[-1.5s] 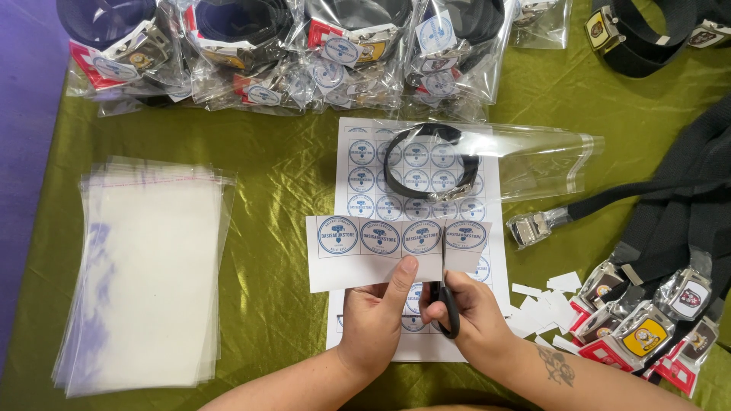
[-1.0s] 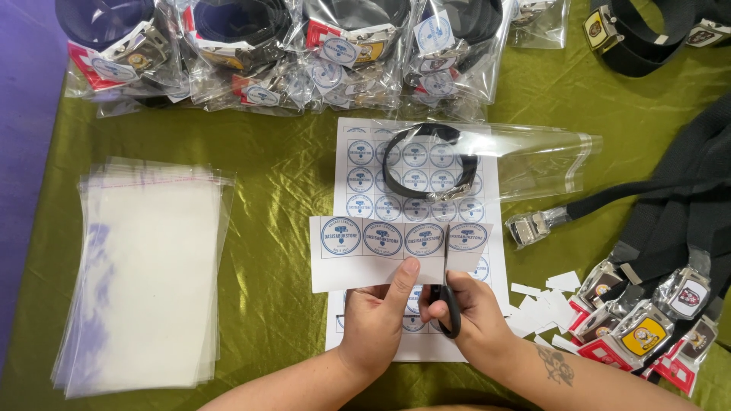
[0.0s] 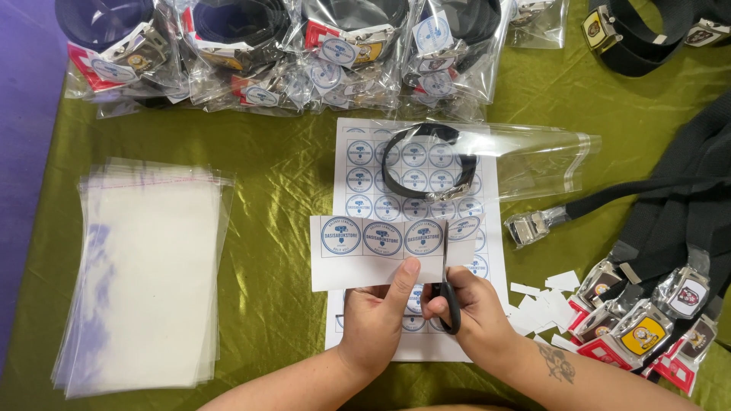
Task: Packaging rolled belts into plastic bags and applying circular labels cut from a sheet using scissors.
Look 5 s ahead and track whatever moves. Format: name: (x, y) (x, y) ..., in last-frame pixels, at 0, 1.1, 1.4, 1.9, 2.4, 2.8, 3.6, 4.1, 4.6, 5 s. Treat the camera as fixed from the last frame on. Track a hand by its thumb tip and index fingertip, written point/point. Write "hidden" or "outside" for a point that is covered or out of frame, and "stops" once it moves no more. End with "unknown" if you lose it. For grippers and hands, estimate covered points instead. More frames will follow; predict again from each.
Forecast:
black-handled scissors: (445, 288) (439, 297) (437, 296) (434, 296) (431, 299) (432, 297) (432, 295) (423, 287) (495, 248) (504, 245)
paper strip of round labels: (383, 252) (391, 275) (389, 277) (388, 278) (389, 279) (389, 279) (389, 276) (377, 264) (389, 246) (367, 229)
single round blue logo label: (463, 229) (437, 240) (432, 240) (432, 248) (431, 249) (432, 247) (430, 246) (402, 218) (391, 212) (415, 246)
white paper offcut: hidden hidden hidden hidden hidden hidden hidden hidden (428, 203) (451, 241)
left hand: (415, 264)/(419, 311) (401, 245)/(398, 247) (406, 247)/(401, 249) (402, 245)/(395, 255) (405, 252)/(401, 259) (403, 249)/(403, 259) (401, 249)/(393, 258) (385, 225)/(380, 201) (393, 229)/(374, 231) (425, 251)/(415, 254)
right hand: (434, 299)/(442, 304) (440, 321)/(455, 308) (434, 317)/(457, 306) (425, 316)/(427, 322) (423, 319)/(426, 327) (425, 316)/(429, 326) (419, 313)/(430, 323) (413, 307)/(430, 313) (449, 264)/(458, 254) (456, 256)/(468, 250)

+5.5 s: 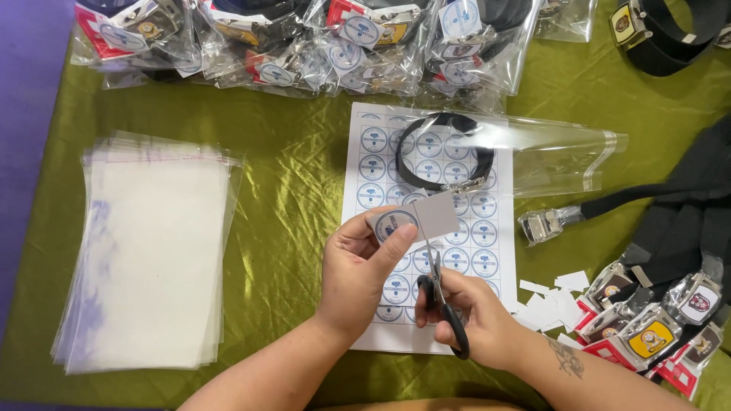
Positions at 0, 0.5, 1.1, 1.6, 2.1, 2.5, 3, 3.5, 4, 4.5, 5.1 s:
single round blue logo label: (395, 227) (414, 238) (417, 239) (417, 240) (417, 239) (416, 239) (416, 240) (414, 243) (409, 247) (411, 250) (416, 252)
white paper offcut: (436, 215) (452, 224) (454, 226) (455, 227) (455, 226) (453, 226) (453, 226) (454, 229) (447, 233) (450, 238) (455, 243)
left hand: (409, 230)/(410, 221) (427, 241)/(418, 257) (430, 242)/(419, 257) (431, 242)/(419, 259) (430, 242)/(418, 258) (429, 242)/(423, 251) (429, 241)/(420, 253) (428, 243)/(418, 236) (414, 237)/(405, 242) (418, 241)/(407, 245) (423, 244)/(416, 248)
right hand: (439, 331)/(419, 306) (444, 321)/(425, 301) (442, 318)/(428, 301) (443, 319)/(429, 302) (442, 317)/(430, 303) (440, 313)/(433, 307) (433, 307)/(433, 305) (428, 306)/(433, 305) (423, 311)/(434, 308) (424, 310)/(433, 308) (431, 310)/(432, 307)

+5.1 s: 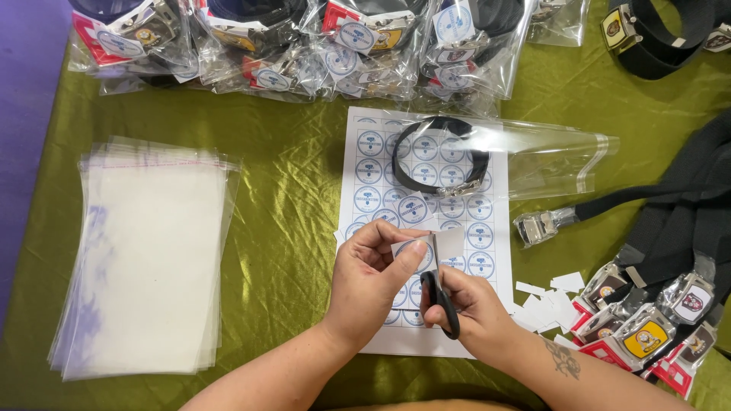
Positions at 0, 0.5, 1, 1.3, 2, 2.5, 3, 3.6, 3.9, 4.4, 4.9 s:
black-handled scissors: (437, 287) (438, 285) (441, 262) (438, 276) (447, 288) stops
single round blue logo label: (412, 253) (412, 253) (371, 206) (404, 230) (428, 262) (431, 271) (512, 227) (581, 225) (649, 167) (655, 165) (586, 164)
white paper offcut: (450, 244) (450, 249) (401, 202) (434, 237) (549, 317) (552, 317) stops
left hand: (419, 246)/(412, 249) (418, 244)/(412, 249) (379, 201)/(370, 205) (416, 224)/(407, 225) (444, 263)/(449, 252) (434, 239)/(445, 220) (407, 236)/(405, 199) (408, 249)/(424, 225) (406, 253)/(427, 230) (424, 248)/(415, 206) (418, 242)/(401, 200)
right hand: (428, 311)/(428, 308) (427, 306)/(429, 305) (462, 281)/(463, 254) (461, 290)/(461, 273) (547, 310)/(549, 296) (443, 279)/(446, 248) (515, 244)/(514, 224) (593, 235)/(586, 210) (668, 169)/(650, 163) (675, 168)/(658, 159) (610, 164)/(595, 153)

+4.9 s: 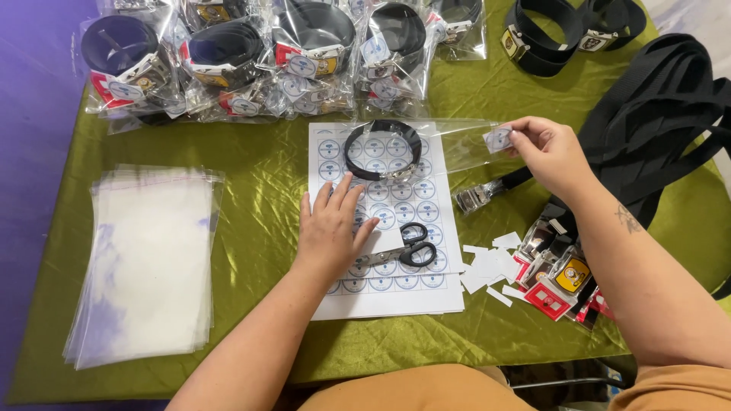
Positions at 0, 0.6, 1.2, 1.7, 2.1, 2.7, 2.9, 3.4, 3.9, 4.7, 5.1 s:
single round blue logo label: (498, 139) (456, 157) (413, 156) (385, 182) (376, 189) (363, 195) (363, 194) (362, 198) hidden hidden hidden
rolled black belt in clear plastic bag: (383, 151) (383, 151) (383, 151) (383, 151) (383, 151) (383, 151) (383, 151) (383, 151) (383, 151) (392, 175) (382, 177)
left hand: (376, 219)/(359, 189) (371, 213)/(343, 168) (366, 205)/(343, 167) (369, 206)/(348, 168) (369, 208)/(348, 170) (374, 211)/(349, 170) (374, 213)/(350, 171) (376, 213)/(351, 170) (380, 211)/(360, 183) (379, 217)/(371, 195) (322, 172)/(317, 151)
right hand: (515, 136)/(503, 131) (467, 157)/(459, 149) (420, 162)/(420, 158) (399, 181)/(393, 181) (393, 186)/(383, 188) (388, 192)/(375, 198) (389, 188)/(376, 194) (405, 183)/(383, 181) (524, 167)/(523, 162) (451, 168)/(448, 170) (456, 150)/(452, 156)

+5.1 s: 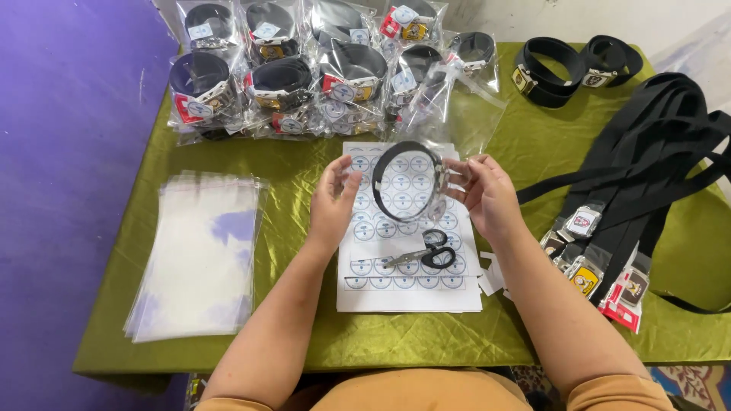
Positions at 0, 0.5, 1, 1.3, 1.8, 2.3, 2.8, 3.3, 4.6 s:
rolled black belt in clear plastic bag: (409, 182) (405, 213) (402, 215) (400, 214) (402, 213) (402, 214) (407, 218) (410, 185) (405, 190)
left hand: (360, 173)/(353, 159) (373, 184)/(374, 179) (361, 177)/(356, 178) (361, 177)/(361, 171) (364, 181)/(364, 165) (363, 181)/(368, 171) (361, 178)/(363, 178) (378, 188)/(379, 180) (375, 184)/(382, 182)
right hand: (473, 161)/(470, 166) (454, 172)/(451, 176) (449, 179)/(452, 175) (453, 180)/(463, 166) (457, 183)/(455, 168) (457, 184)/(453, 175) (459, 179)/(453, 179) (477, 168)/(470, 167) (433, 193)/(426, 189)

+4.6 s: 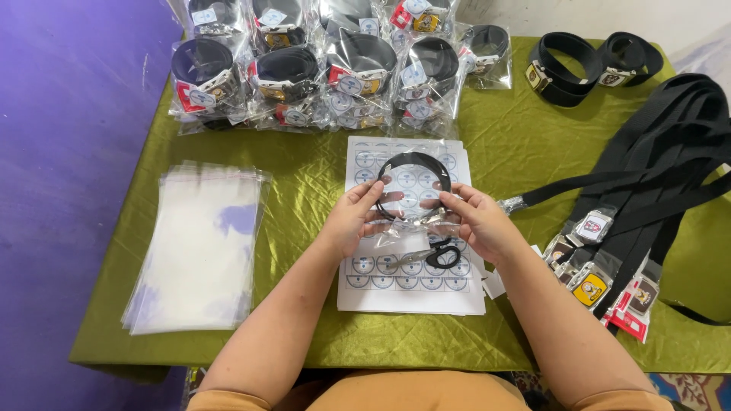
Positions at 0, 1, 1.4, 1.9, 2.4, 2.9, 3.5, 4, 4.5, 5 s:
rolled black belt in clear plastic bag: (413, 190) (517, 15) (490, 26) (492, 38) (486, 35) (486, 43) stops
left hand: (382, 182)/(390, 179) (361, 174)/(361, 167) (361, 175)/(361, 168) (363, 176)/(363, 170) (365, 177)/(364, 172) (368, 177)/(367, 170) (382, 184)/(381, 174) (387, 191)/(386, 181) (389, 195)/(389, 185) (391, 196)/(392, 187)
right hand: (442, 193)/(434, 188) (537, 18)/(535, 26) (507, 31)/(507, 41) (515, 39)/(525, 37) (509, 33)/(520, 32) (517, 19)/(535, 14) (593, 131)/(593, 107) (608, 224)/(587, 210) (561, 198)/(547, 177) (556, 193)/(545, 176)

